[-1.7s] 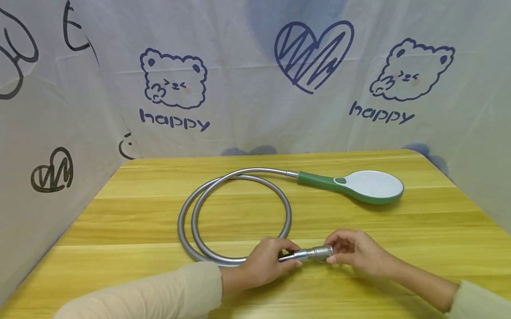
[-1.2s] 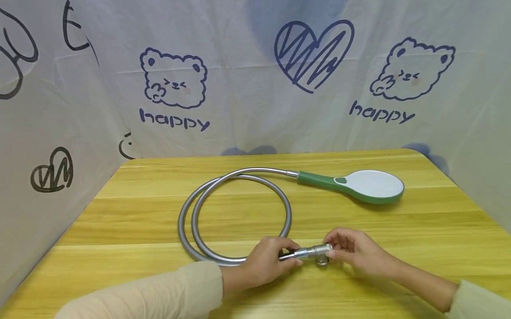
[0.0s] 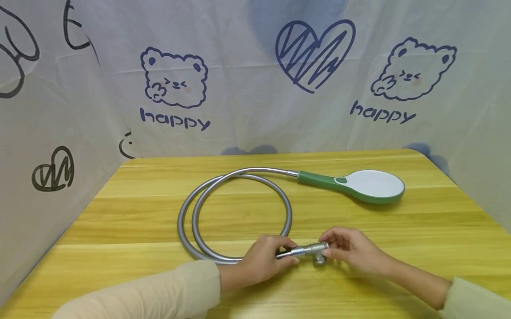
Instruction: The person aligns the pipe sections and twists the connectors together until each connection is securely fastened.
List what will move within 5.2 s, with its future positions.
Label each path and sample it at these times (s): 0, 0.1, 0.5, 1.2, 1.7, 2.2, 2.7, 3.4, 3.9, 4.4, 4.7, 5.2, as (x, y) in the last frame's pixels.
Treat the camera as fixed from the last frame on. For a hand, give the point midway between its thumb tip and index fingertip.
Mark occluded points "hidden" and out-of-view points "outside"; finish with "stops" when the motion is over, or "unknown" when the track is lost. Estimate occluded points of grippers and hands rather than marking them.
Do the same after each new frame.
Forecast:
silver metal angle valve: (317, 250) (317, 250) (314, 249) (313, 249) (311, 250) (308, 251) (308, 253) (308, 252) (309, 252) (309, 252) (308, 250) (306, 246)

